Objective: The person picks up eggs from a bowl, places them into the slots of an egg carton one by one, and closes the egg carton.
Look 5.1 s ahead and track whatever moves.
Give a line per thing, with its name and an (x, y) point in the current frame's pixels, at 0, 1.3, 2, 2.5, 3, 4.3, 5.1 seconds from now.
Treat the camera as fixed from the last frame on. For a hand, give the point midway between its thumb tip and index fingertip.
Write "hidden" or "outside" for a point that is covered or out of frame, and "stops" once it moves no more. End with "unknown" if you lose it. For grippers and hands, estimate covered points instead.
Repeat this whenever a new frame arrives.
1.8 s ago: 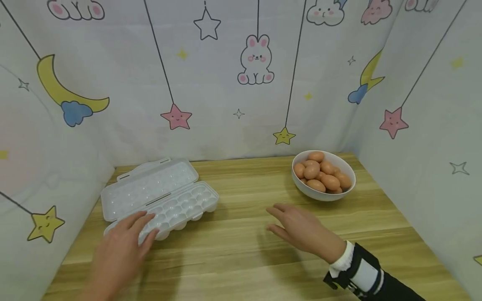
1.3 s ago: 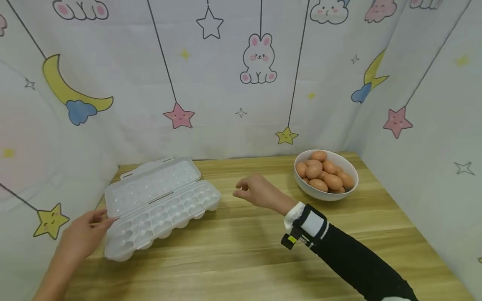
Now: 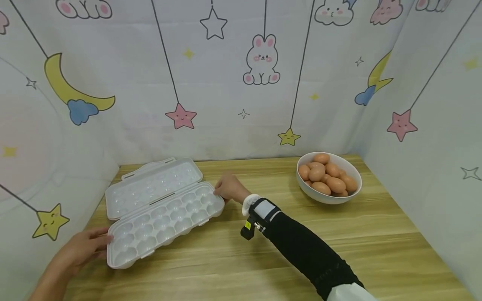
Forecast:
white plastic egg carton: (161, 211) (200, 210) (220, 217) (232, 220) (237, 221) (243, 222) (242, 222)
left hand: (110, 231) (149, 225) (167, 225) (179, 225) (183, 226) (188, 233) (188, 233)
right hand: (212, 193) (247, 204) (267, 219) (280, 230) (284, 233) (290, 233) (329, 189)

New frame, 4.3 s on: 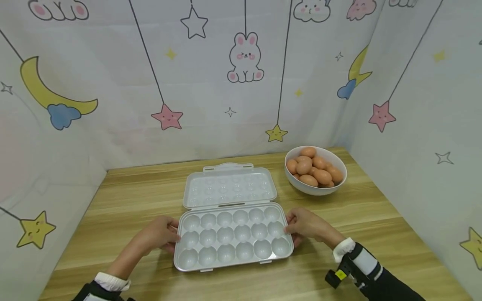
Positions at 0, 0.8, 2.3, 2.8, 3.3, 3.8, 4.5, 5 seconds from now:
brown egg: (304, 167) (304, 167) (304, 167) (300, 169) (299, 167) (299, 160) (287, 174) (279, 194)
right hand: (280, 226) (314, 181) (293, 174) (290, 175) (295, 172) (290, 159) (282, 174) (273, 193)

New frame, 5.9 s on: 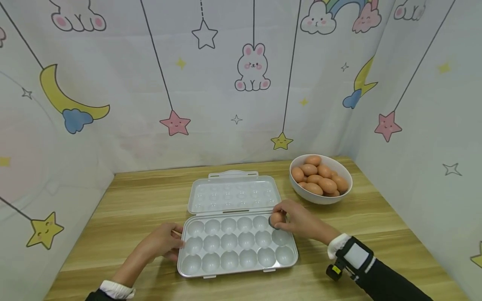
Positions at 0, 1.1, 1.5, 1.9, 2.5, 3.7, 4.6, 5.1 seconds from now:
brown egg: (328, 186) (328, 186) (328, 186) (328, 186) (328, 186) (324, 181) (326, 179) (327, 172)
right hand: (270, 218) (269, 220) (278, 207) (299, 184) (319, 158) (309, 183) (315, 177) (318, 173)

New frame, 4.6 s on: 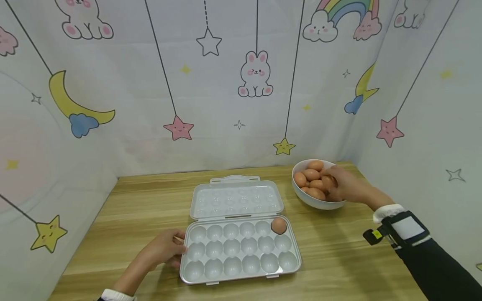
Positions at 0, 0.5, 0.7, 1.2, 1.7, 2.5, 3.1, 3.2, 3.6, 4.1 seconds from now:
brown egg: (328, 183) (329, 177) (322, 184) (299, 212) (287, 234) (282, 241) stops
right hand: (317, 181) (321, 177) (315, 185) (291, 216) (277, 238) (277, 245) (275, 239) (276, 237) (290, 218) (314, 192)

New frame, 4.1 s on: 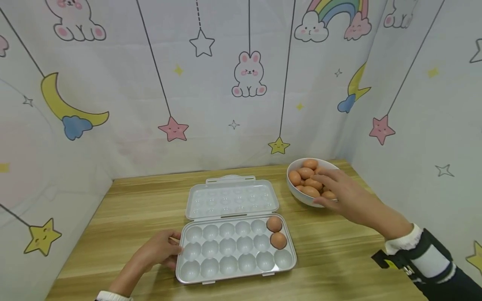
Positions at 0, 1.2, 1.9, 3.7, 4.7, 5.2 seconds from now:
brown egg: (336, 186) (336, 186) (332, 181) (326, 174) (290, 234) (283, 252)
right hand: (307, 189) (323, 170) (321, 179) (315, 175) (280, 235) (273, 252)

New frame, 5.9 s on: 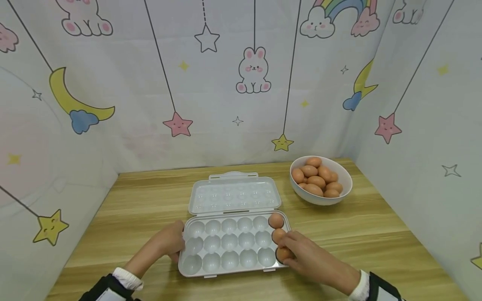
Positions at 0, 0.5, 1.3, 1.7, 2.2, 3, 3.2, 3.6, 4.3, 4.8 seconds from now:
right hand: (276, 252) (276, 253) (278, 232) (289, 206) (307, 171) (313, 150) (312, 152) (313, 163) (308, 172) (307, 170)

